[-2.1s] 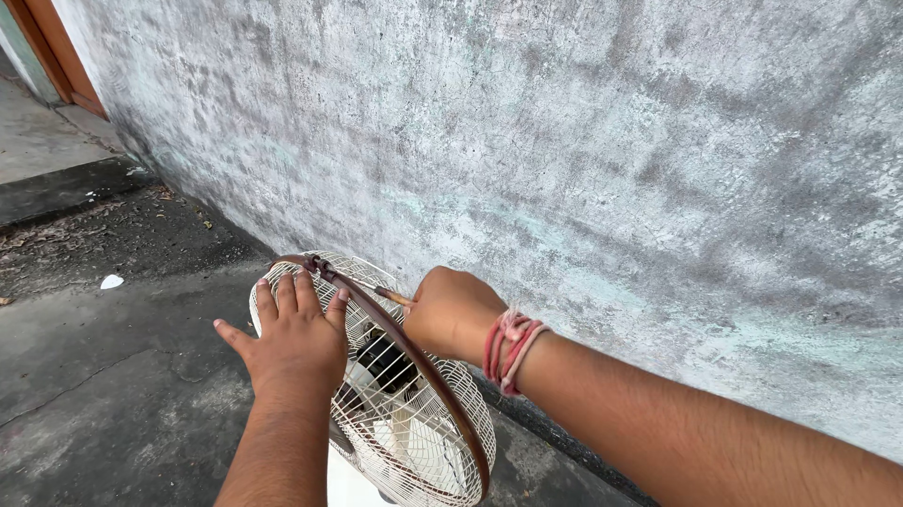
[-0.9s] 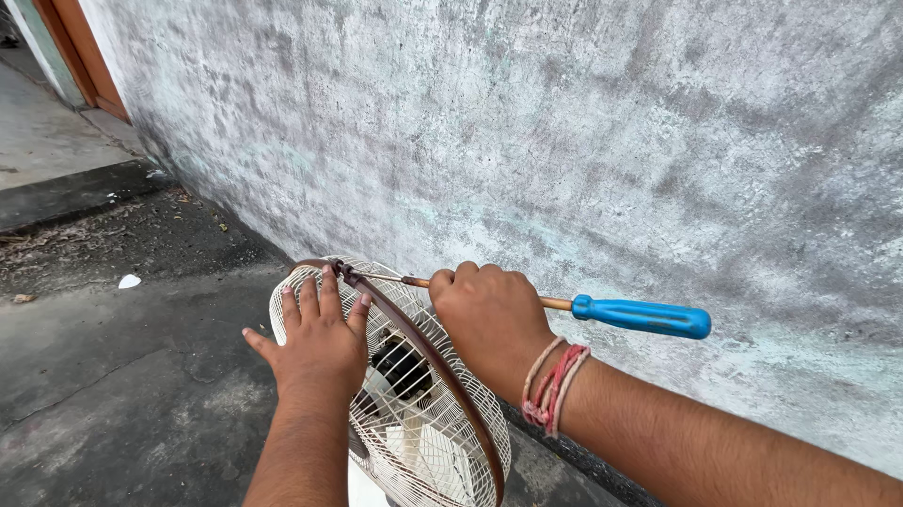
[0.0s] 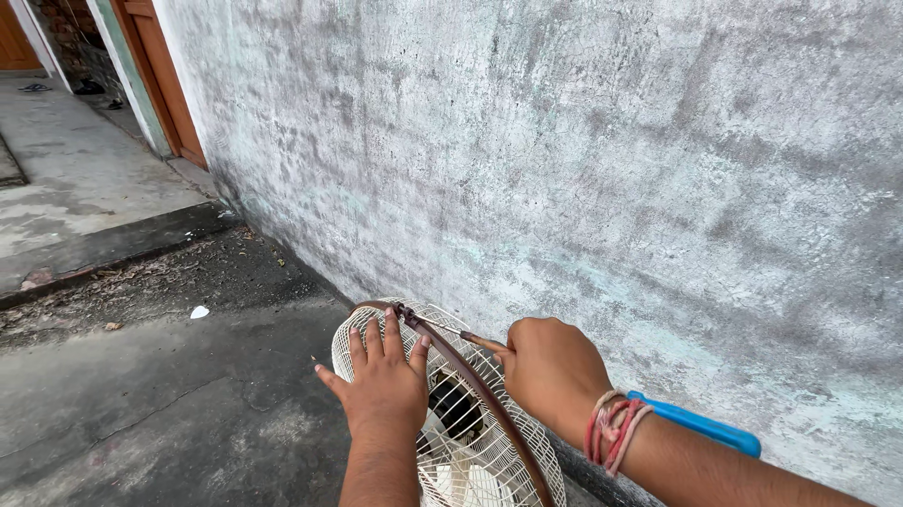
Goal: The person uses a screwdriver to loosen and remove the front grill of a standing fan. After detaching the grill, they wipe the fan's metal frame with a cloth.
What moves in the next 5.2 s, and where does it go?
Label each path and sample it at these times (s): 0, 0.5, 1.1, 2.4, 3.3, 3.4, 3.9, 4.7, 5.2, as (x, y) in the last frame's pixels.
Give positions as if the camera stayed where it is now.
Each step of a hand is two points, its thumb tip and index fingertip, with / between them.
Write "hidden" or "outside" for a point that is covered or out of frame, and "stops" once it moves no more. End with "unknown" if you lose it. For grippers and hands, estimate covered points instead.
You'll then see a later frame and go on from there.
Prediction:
long screwdriver with blue handle: (533, 363) (517, 355) (505, 363) (545, 352) (512, 405) (518, 397) (543, 371) (551, 350) (514, 370)
right hand: (501, 356)/(518, 369) (495, 351)/(513, 376) (483, 362)/(482, 381) (520, 357)/(511, 339) (482, 381)/(471, 423) (483, 375)/(483, 414) (524, 380)/(519, 361) (520, 359)/(523, 350) (500, 366)/(506, 394)

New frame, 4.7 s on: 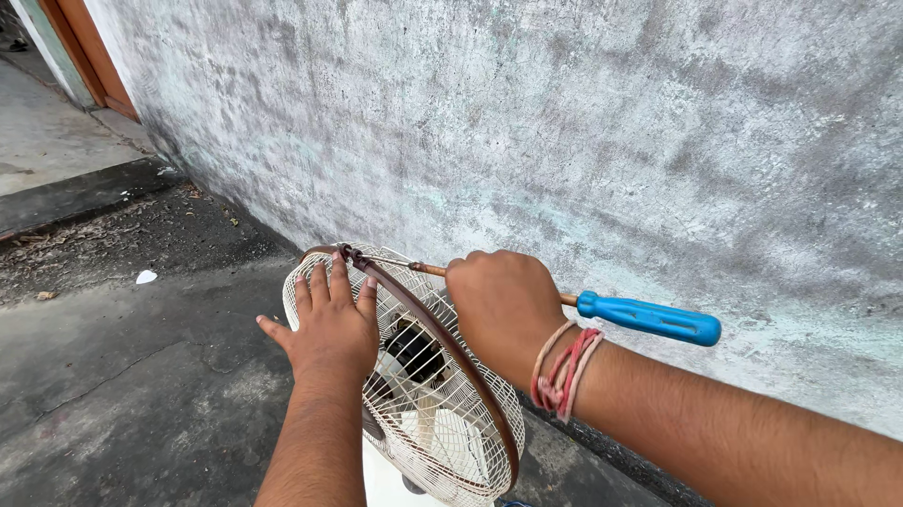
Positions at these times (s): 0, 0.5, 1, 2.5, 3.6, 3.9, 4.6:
long screwdriver with blue handle: (501, 284) (465, 307) (499, 296) (493, 301) (477, 328) (476, 302) (470, 306)
right hand: (470, 295)/(473, 286) (451, 304)/(458, 331) (466, 302)/(463, 292) (454, 291)/(463, 307) (450, 310)/(442, 335) (450, 291)/(457, 321) (448, 293)/(455, 317)

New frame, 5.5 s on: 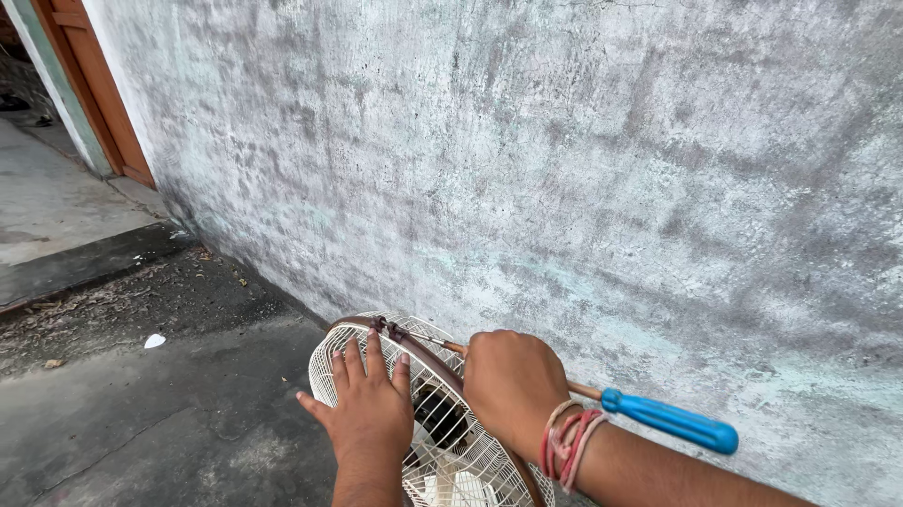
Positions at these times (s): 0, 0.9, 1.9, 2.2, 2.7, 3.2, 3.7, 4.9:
long screwdriver with blue handle: (519, 370) (520, 368) (497, 383) (505, 363) (493, 375) (491, 368) (518, 379) (505, 371)
left hand: (400, 357)/(369, 335) (413, 352)/(369, 333) (452, 369)/(360, 335) (449, 373)/(360, 334) stops
right hand: (477, 359)/(484, 371) (480, 364)/(495, 378) (463, 365)/(458, 383) (475, 362)/(479, 371) (462, 367)/(477, 391) (470, 367)/(471, 379) (477, 368)/(490, 377) (476, 365)/(492, 383)

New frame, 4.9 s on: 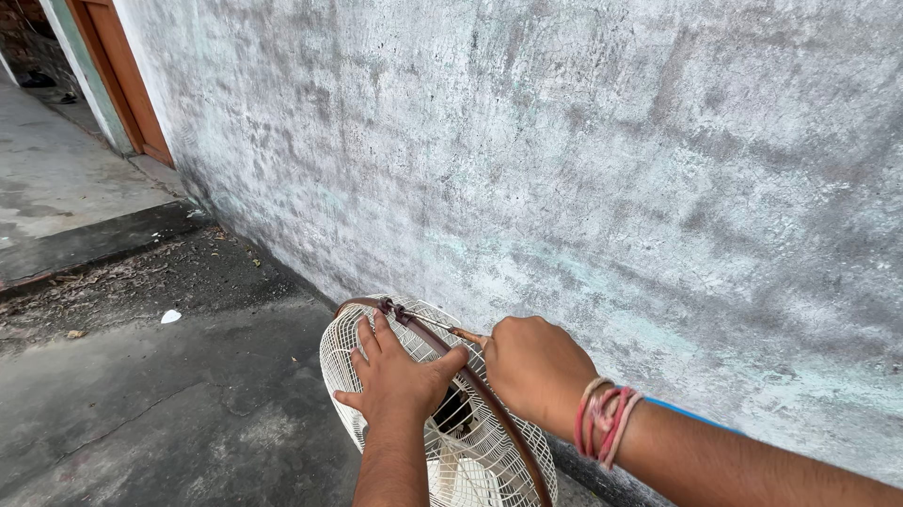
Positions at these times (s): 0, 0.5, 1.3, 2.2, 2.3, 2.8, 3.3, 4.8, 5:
long screwdriver with blue handle: (525, 358) (534, 346) (531, 362) (536, 365) (547, 369) (530, 373) (528, 374) (527, 346) (526, 345)
right hand: (496, 351)/(511, 370) (499, 348)/(512, 358) (494, 353)/(511, 373) (491, 359)/(509, 369) (488, 356)/(501, 362) (487, 361)/(503, 382) (468, 359)/(494, 389) (474, 361)/(480, 356) (474, 366)/(485, 359)

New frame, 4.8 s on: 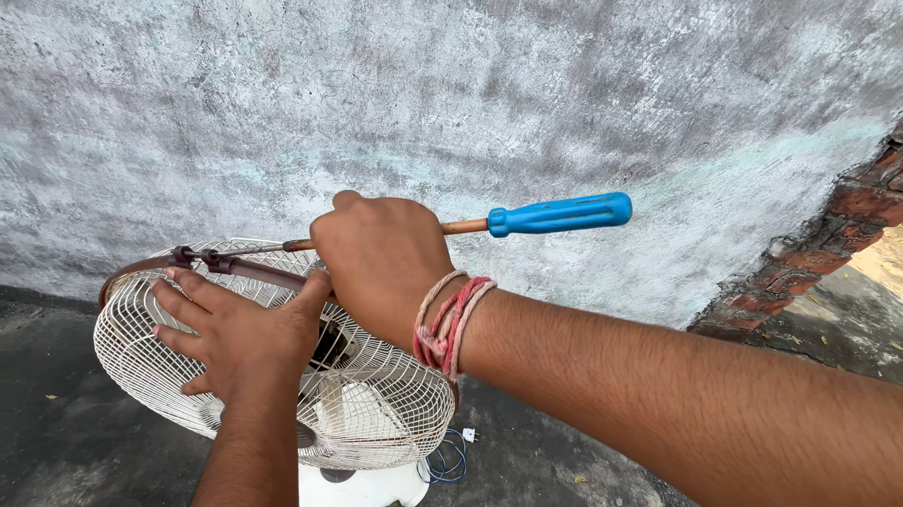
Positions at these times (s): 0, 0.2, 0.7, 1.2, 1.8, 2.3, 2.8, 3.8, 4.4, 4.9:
long screwdriver with blue handle: (395, 234) (392, 234) (376, 226) (385, 277) (389, 271) (382, 302) (382, 275) (381, 271) (378, 276) (378, 237)
left hand: (334, 274)/(174, 278) (333, 277)/(174, 280) (326, 277)/(171, 280) (322, 280)/(166, 287) (322, 289)/(158, 292) stops
right hand: (342, 270)/(347, 262) (344, 276)/(353, 264) (325, 262)/(332, 258) (316, 290)/(345, 284) (334, 293)/(339, 267) (313, 290)/(339, 306) (320, 281)/(334, 271) (321, 282)/(320, 260) (300, 281)/(315, 281) (290, 261)/(307, 228)

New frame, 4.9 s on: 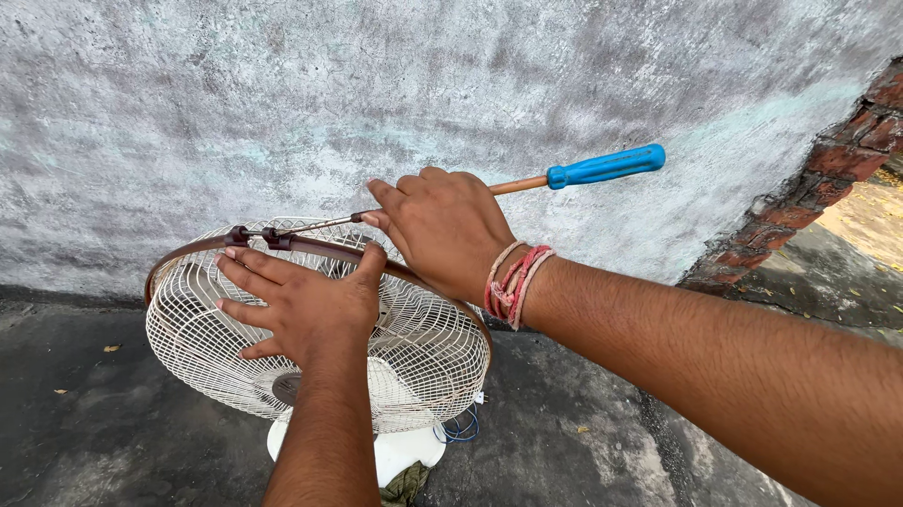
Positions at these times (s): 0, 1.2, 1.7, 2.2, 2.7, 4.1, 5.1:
long screwdriver with blue handle: (449, 199) (436, 246) (445, 297) (473, 340) (463, 369) outside outside
white wire front fan grill: (310, 348) (332, 338) (328, 345) (318, 354) (310, 361) outside (499, 452)
left hand: (384, 251)/(236, 257) (382, 258)/(241, 258) (365, 284)/(249, 241) (355, 305)/(253, 248) (327, 317)/(257, 299) outside outside
right hand: (373, 225)/(379, 195) (368, 276)/(389, 248) (366, 328)/(386, 226) (381, 373)/(423, 321) (370, 400)/(404, 356) outside outside

